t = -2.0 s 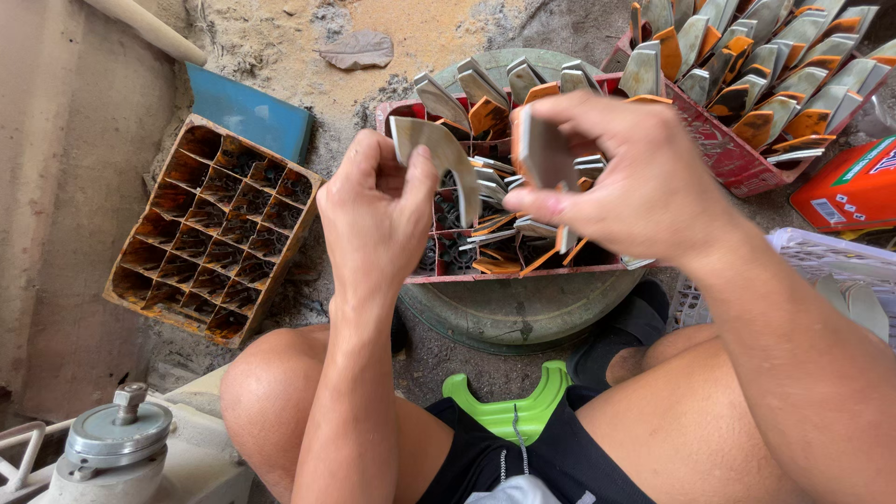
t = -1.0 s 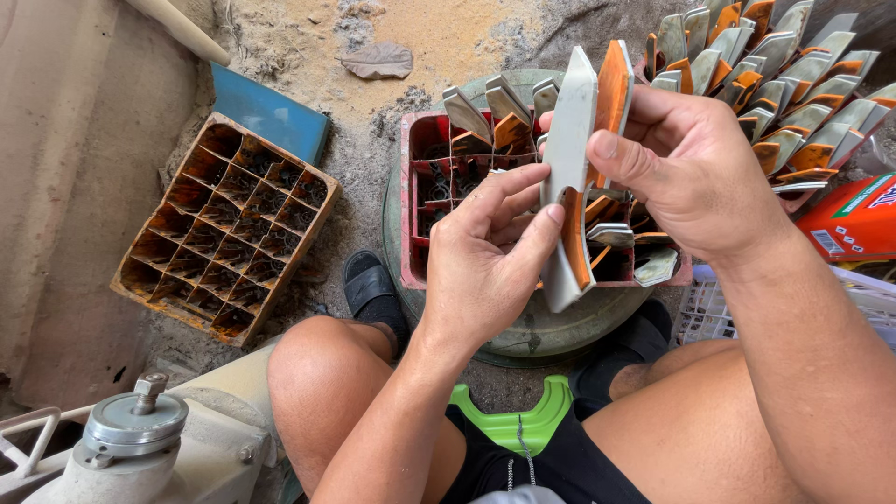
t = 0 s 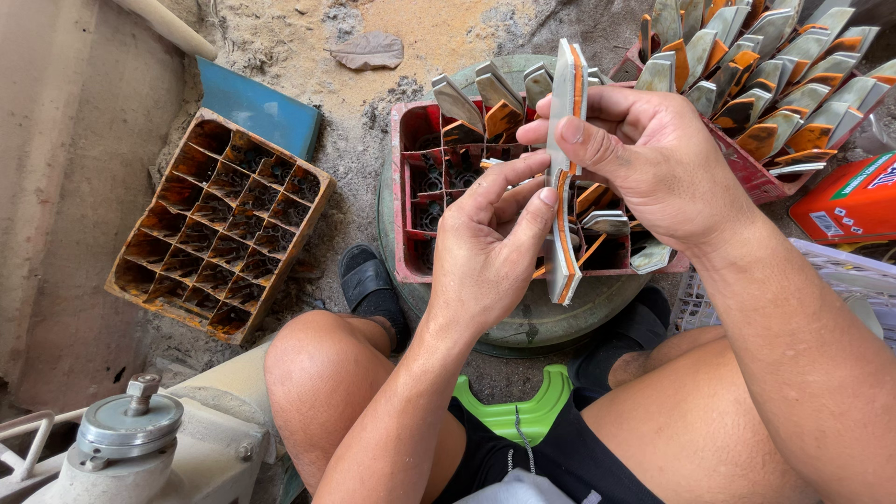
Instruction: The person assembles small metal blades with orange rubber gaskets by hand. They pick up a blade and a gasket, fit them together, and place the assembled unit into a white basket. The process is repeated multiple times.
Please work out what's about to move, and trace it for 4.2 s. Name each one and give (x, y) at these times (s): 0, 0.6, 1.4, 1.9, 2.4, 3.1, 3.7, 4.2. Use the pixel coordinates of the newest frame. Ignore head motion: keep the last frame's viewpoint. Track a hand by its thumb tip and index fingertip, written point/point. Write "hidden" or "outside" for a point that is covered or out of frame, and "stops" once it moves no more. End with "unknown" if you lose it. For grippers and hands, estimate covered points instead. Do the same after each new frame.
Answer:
grey curved blade: (560, 165) (565, 167) (573, 155) (565, 171) (604, 214) (595, 191) (601, 201) (574, 195)
grey blade with orange gasket: (574, 165) (577, 167) (588, 158) (584, 177) (619, 216) (618, 215) (617, 213) (599, 198)
left hand: (550, 196)/(551, 160) (558, 197)/(558, 156) (570, 215)/(568, 214) (517, 157)/(574, 199) (572, 211)/(586, 279) (501, 182)/(578, 250) (542, 183)/(571, 247) (588, 215)/(581, 270)
right hand: (565, 127)/(543, 113) (576, 112)/(550, 112) (580, 116)/(564, 92) (582, 159)/(553, 121) (664, 24)/(638, 160) (759, 9)/(642, 141) (755, 23)/(645, 157) (659, 255)/(632, 171)

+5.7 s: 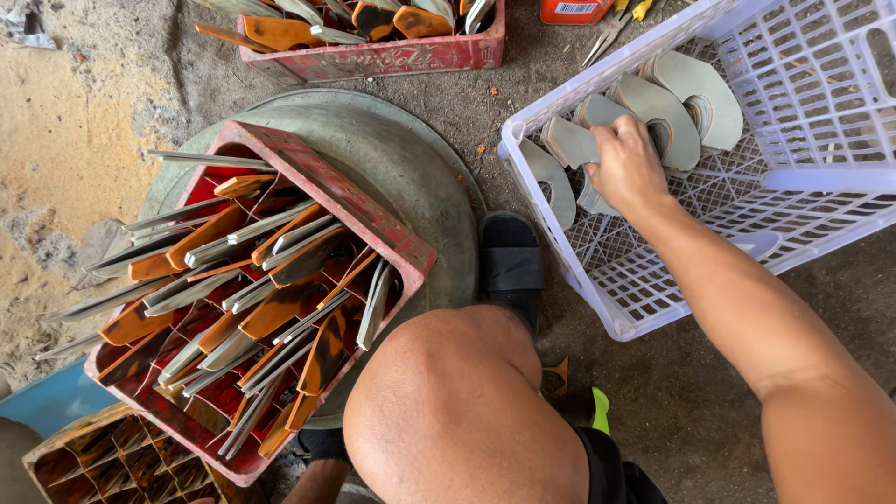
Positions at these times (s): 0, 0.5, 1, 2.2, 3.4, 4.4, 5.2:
grey curved blade: hidden hidden hidden hidden (63, 455) (76, 409) outside
orange rubber gasket: hidden hidden hidden hidden (109, 451) hidden outside
right hand: (589, 169)/(595, 130) (578, 169)/(587, 135) (576, 168)/(586, 136) (592, 142)/(615, 116) (281, 313)/(314, 289) (135, 378)/(133, 367) outside

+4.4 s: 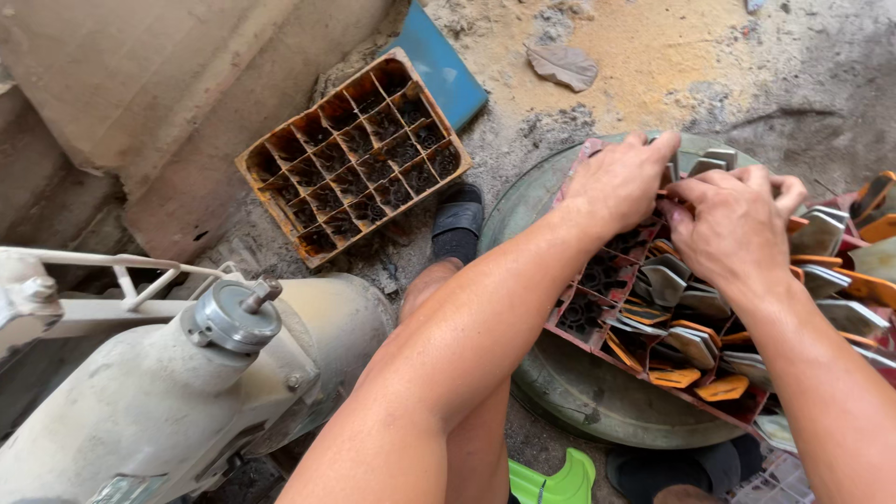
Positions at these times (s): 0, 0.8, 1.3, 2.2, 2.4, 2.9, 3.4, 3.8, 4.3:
grey curved blade: (669, 171) (691, 75) (809, 213) outside outside outside outside outside outside
orange rubber gasket: hidden (748, 163) (875, 284) outside outside outside outside outside outside
left hand: (653, 185)/(664, 155) (612, 38)/(613, 49) (810, 196)/(767, 209) outside outside outside outside outside outside
right hand: (673, 208)/(677, 202) (769, 140)/(758, 131) (777, 304)/(853, 228) outside outside outside outside outside outside

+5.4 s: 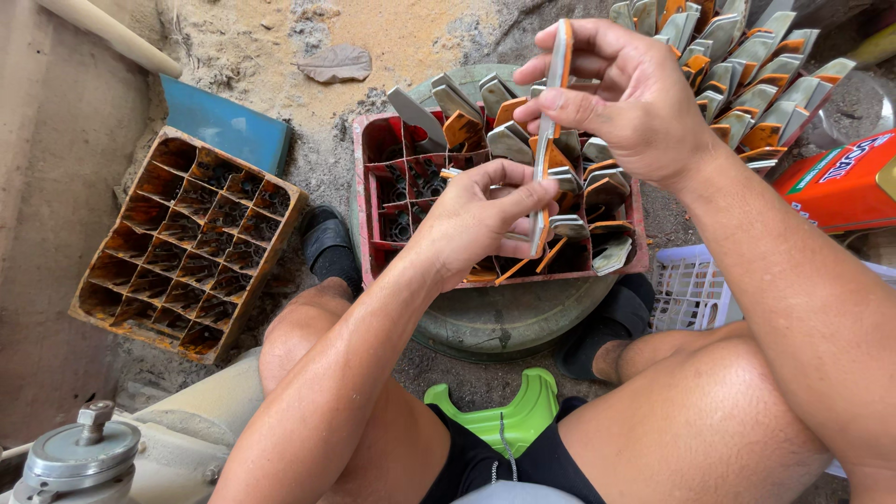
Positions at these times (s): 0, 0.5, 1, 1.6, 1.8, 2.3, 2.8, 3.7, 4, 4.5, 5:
grey curved blade: (545, 137) (564, 164) (569, 159) (298, 140) (292, 124) (369, 113) (494, 129) (533, 131) (534, 131) (531, 133) (528, 139)
orange rubber gasket: (553, 137) (573, 165) (580, 158) (305, 138) (300, 123) (376, 112) (503, 128) (542, 131) (542, 131) (538, 133) (535, 139)
grey curved blade: (417, 116) (417, 116) (417, 116) (410, 112) (406, 109) (529, 71) (557, 126) (556, 124) (551, 127) (544, 133) (542, 139)
left hand: (546, 184)/(543, 191) (545, 158)/(556, 219) (546, 160)/(566, 220) (283, 139)/(335, 134) (291, 128)/(333, 116) (386, 124)/(413, 118) (502, 150)/(504, 117) (539, 154)/(542, 123) (538, 155)/(543, 125) (540, 155)/(544, 122) (541, 161)/(547, 135)
right hand: (549, 101)/(541, 44) outside/(599, 82) outside/(585, 81) (421, 108)/(431, 93) (412, 92)/(418, 95) (490, 14)/(510, 19) (564, 90)/(549, 32) (552, 84)/(534, 50) (543, 88)/(527, 50) (537, 83)/(523, 57) (535, 88)/(528, 54)

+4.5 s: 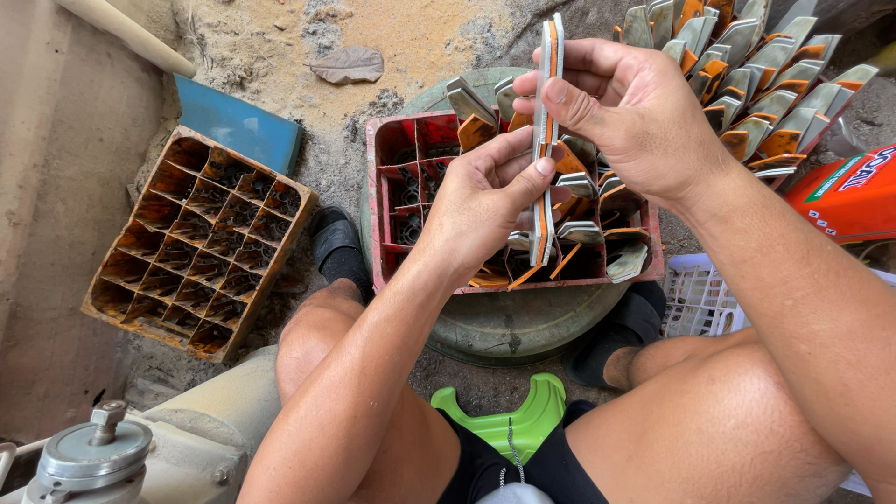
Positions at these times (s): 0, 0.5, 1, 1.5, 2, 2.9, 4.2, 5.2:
grey curved blade: (540, 140) (538, 146) (534, 148) (547, 145) (547, 146) (564, 151) (579, 158) (577, 133)
orange rubber gasket: (547, 140) (545, 146) (541, 148) (554, 145) (554, 146) (571, 151) (586, 159) (583, 134)
grey curved blade: (554, 140) (551, 146) (548, 148) (561, 145) (561, 146) (578, 151) (594, 159) (589, 134)
left hand: (550, 161)/(553, 128) (551, 168)/(556, 141) (543, 167)/(551, 143) (558, 186)/(563, 180) (555, 185)/(561, 179) (567, 193)/(581, 178) (566, 161)/(574, 227) (570, 145)/(577, 202)
right hand: (548, 91)/(533, 63) (545, 95)/(538, 60) (535, 174)/(532, 27) (547, 151)/(543, 40) (544, 151)/(539, 42) (561, 154)/(569, 65) outside/(593, 98) outside/(589, 55)

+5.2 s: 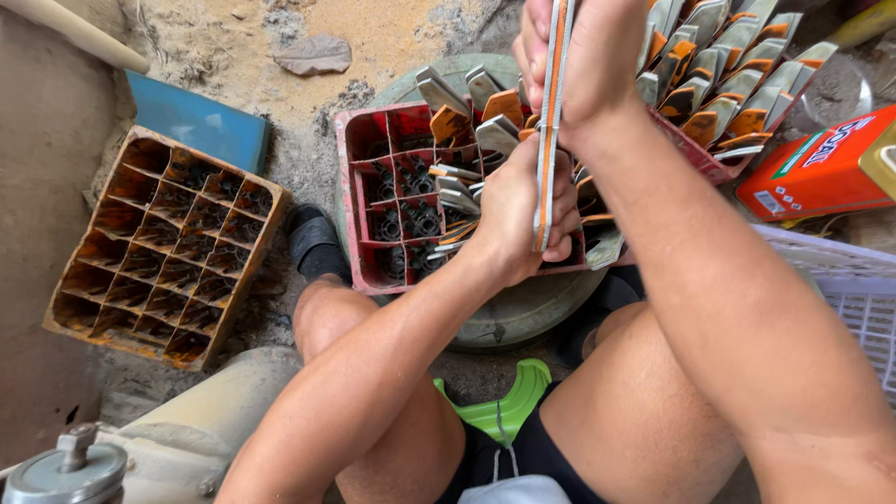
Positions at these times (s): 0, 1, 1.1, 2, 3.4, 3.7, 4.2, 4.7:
grey curved blade: (545, 118) (870, 235) (846, 301) hidden hidden hidden hidden hidden
orange rubber gasket: (550, 118) (876, 238) (850, 304) hidden hidden hidden hidden hidden
grey curved blade: (557, 118) outside (877, 309) (731, 311) (734, 318) (734, 318) (734, 318) hidden
left hand: (540, 130)/(551, 187) (501, 245)/(489, 232) (482, 246)/(468, 234) (373, 205)/(356, 206) (365, 221)/(351, 216) (376, 222)/(363, 218) (427, 231)/(417, 222) (404, 248)/(389, 246)
right hand: outside/(548, 35) (891, 281)/outside (854, 337)/(883, 301) (674, 325)/(698, 322) (655, 347)/(655, 345) (653, 346)/(650, 335) (659, 343)/(655, 328) (708, 316)/(712, 294)

